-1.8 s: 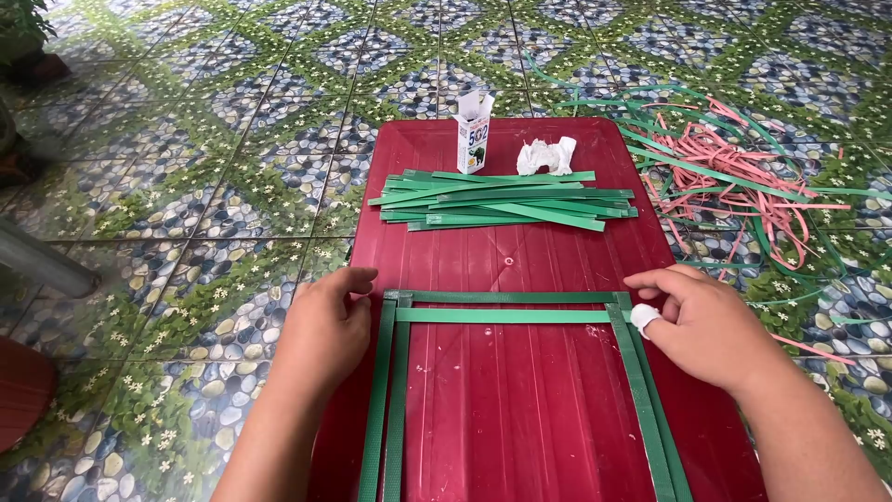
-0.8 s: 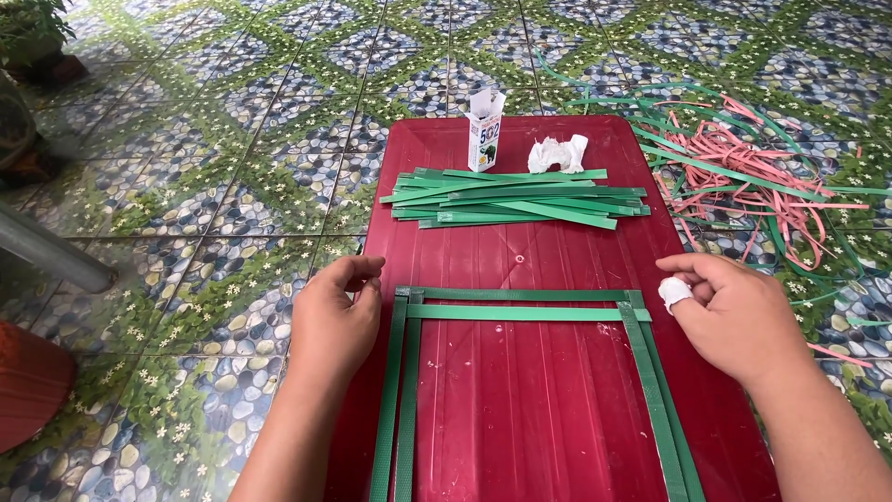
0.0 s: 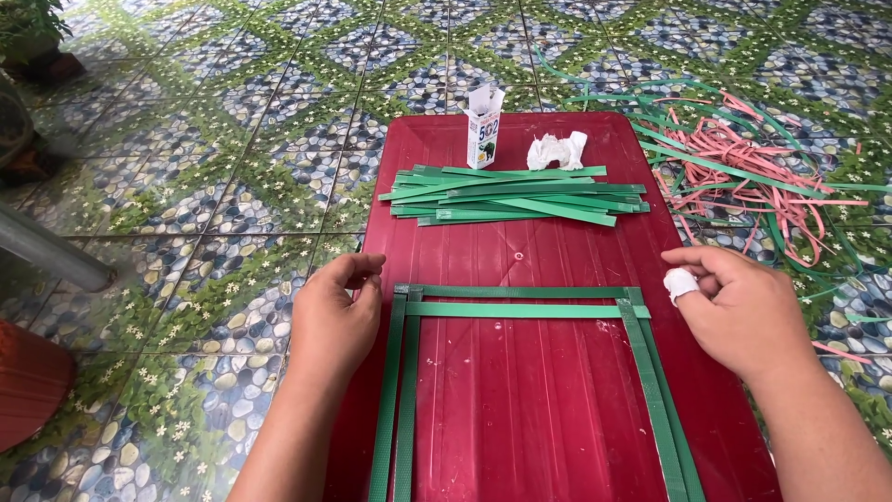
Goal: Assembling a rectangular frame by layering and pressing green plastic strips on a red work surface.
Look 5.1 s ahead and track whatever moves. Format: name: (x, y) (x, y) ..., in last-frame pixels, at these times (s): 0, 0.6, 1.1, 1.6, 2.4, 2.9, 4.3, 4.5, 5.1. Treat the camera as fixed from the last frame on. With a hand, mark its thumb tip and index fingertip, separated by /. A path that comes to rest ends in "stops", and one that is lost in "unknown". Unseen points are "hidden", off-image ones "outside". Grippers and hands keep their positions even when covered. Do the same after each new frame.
green plastic strip frame: (528, 406) (528, 406) (528, 406) (528, 406) (528, 406) (527, 405) (530, 392) (530, 391) (528, 372)
left hand: (368, 282)/(383, 264) (366, 282)/(383, 264) (368, 282)/(383, 264) (418, 315)/(402, 272) (383, 310)/(397, 282) (382, 309)/(397, 283) (388, 297)/(394, 276) (387, 298)/(396, 278) (391, 279)/(395, 269)
right hand: (681, 284)/(666, 261) (684, 284)/(669, 260) (682, 281)/(669, 259) (653, 312)/(642, 280) (662, 331)/(632, 291) (656, 325)/(630, 292) (659, 313)/(643, 278) (660, 313)/(640, 277) (661, 295)/(647, 269)

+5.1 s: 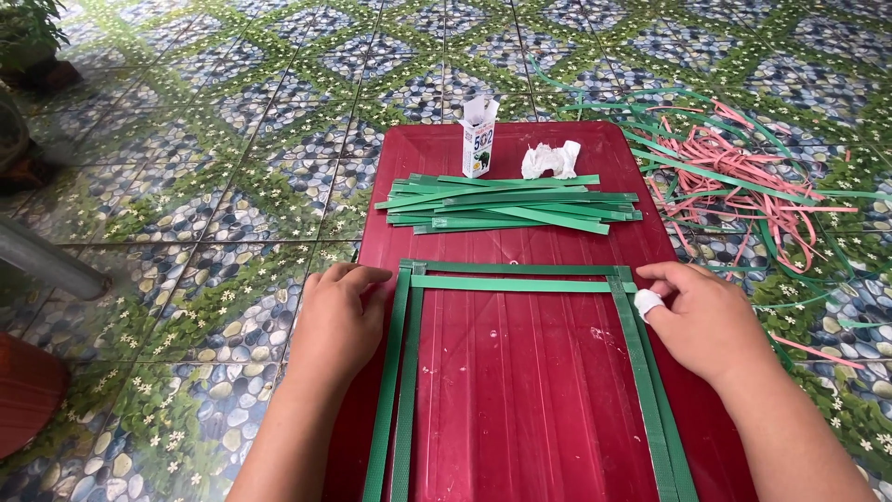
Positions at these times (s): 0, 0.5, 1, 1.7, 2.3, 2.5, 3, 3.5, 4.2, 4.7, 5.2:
green plastic strip frame: (523, 379) (525, 398) (525, 408) (527, 406) (530, 401) (531, 403) (525, 400) (527, 392) stops
left hand: (386, 287)/(390, 277) (401, 369)/(373, 367) outside/(421, 496) outside/(397, 495) outside outside outside/(400, 494) outside/(409, 499) outside/(408, 501) outside/(402, 497) outside/(402, 497)
right hand: (653, 302)/(639, 276) (666, 313)/(656, 293) outside/(674, 464) outside/(668, 492) outside outside outside/(655, 488) outside outside stops

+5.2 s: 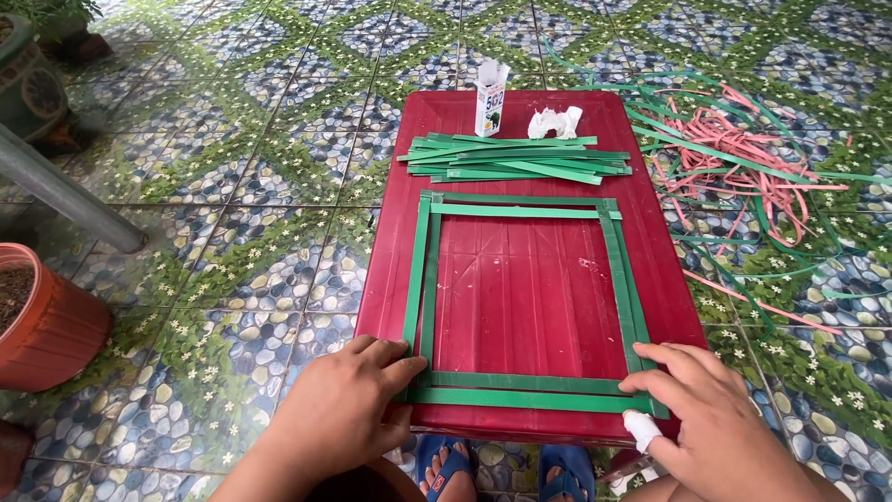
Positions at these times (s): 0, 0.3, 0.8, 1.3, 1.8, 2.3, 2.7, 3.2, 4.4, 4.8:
left hand: (402, 417)/(421, 362) (417, 409)/(422, 364) (475, 424)/(487, 377) (414, 407)/(381, 361) (409, 407)/(398, 367) (407, 402)/(403, 383) (412, 404)/(404, 355) (414, 402)/(402, 361) (443, 336)/(397, 287) (442, 355)/(398, 289)
right hand: (646, 420)/(623, 395) (644, 420)/(627, 391) (683, 423)/(654, 367) (678, 438)/(660, 385) (688, 435)/(655, 394) (699, 436)/(655, 396) (703, 442)/(659, 379) (695, 434)/(653, 373) (621, 352)/(645, 307) (622, 354)/(649, 304)

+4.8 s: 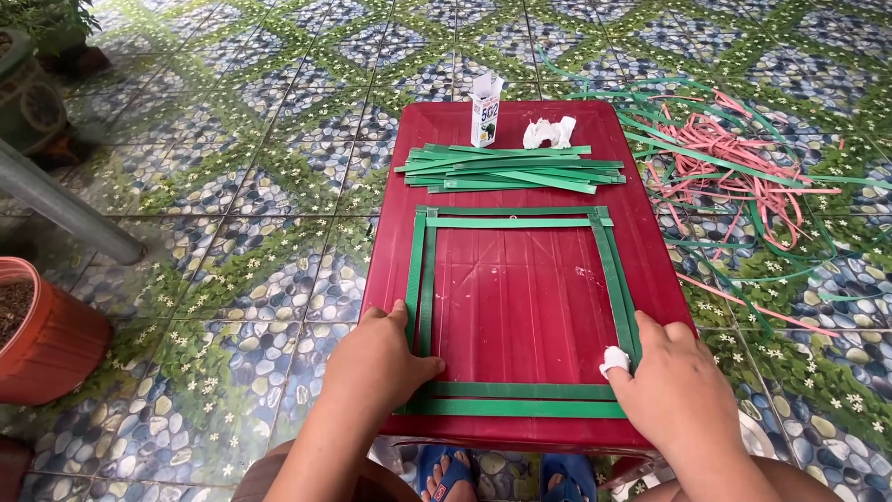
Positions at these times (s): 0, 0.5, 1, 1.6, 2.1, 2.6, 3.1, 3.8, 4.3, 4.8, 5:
green plastic strip frame: (516, 304) (517, 304) (515, 304) (515, 304) (517, 303) (518, 301) (520, 298) (522, 299) (519, 299) (517, 291) (515, 285)
left hand: (440, 365)/(396, 300) (434, 368)/(397, 301) (431, 373)/(395, 300) (424, 429)/(437, 325) (405, 414)/(430, 348) (408, 411)/(429, 352) (402, 404)/(429, 350) (404, 410)/(418, 350) (418, 242)/(408, 232) (442, 229)/(420, 185) (446, 223)/(430, 182)
right hand: (618, 362)/(644, 313) (616, 363)/(644, 314) (616, 366)/(643, 314) (617, 347)/(646, 307) (617, 373)/(638, 313) (621, 375)/(635, 314) (618, 363)/(634, 312) (689, 346)/(664, 312) (679, 302)/(663, 272) (600, 228)/(606, 198) (587, 227)/(589, 191)

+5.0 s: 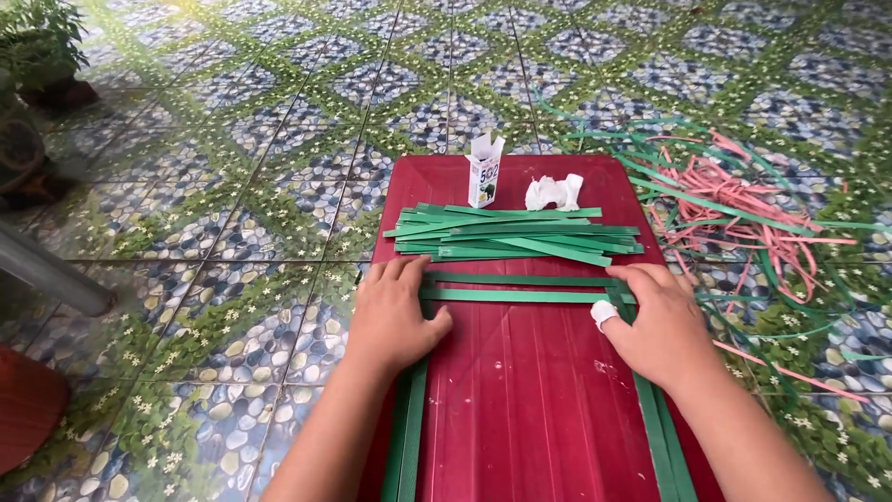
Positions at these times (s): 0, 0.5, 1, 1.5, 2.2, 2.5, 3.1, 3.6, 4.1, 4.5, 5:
left hand: (445, 310)/(426, 258) (447, 299)/(426, 262) (447, 299)/(425, 283) (449, 308)/(422, 279) (453, 305)/(429, 276) stops

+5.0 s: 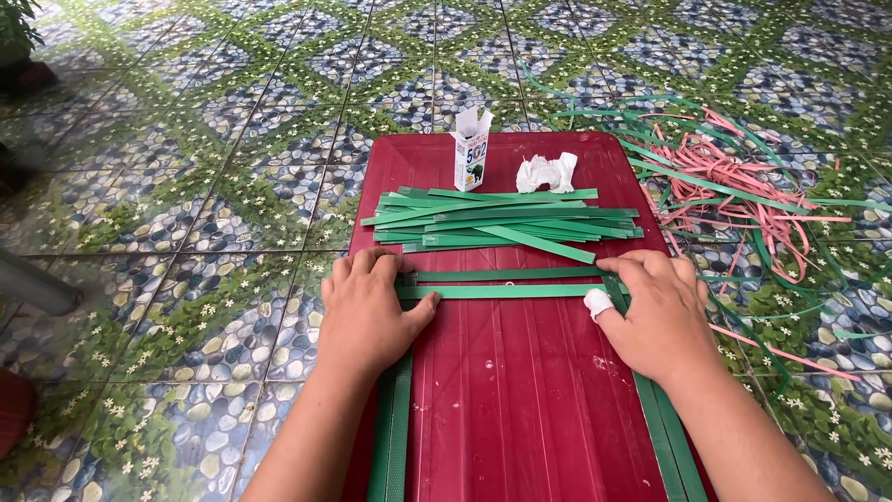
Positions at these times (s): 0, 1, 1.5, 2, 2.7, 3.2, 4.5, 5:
left hand: (433, 300)/(407, 274) (433, 302)/(402, 276) (436, 302)/(402, 275) (436, 302)/(398, 269) (435, 305)/(388, 278) stops

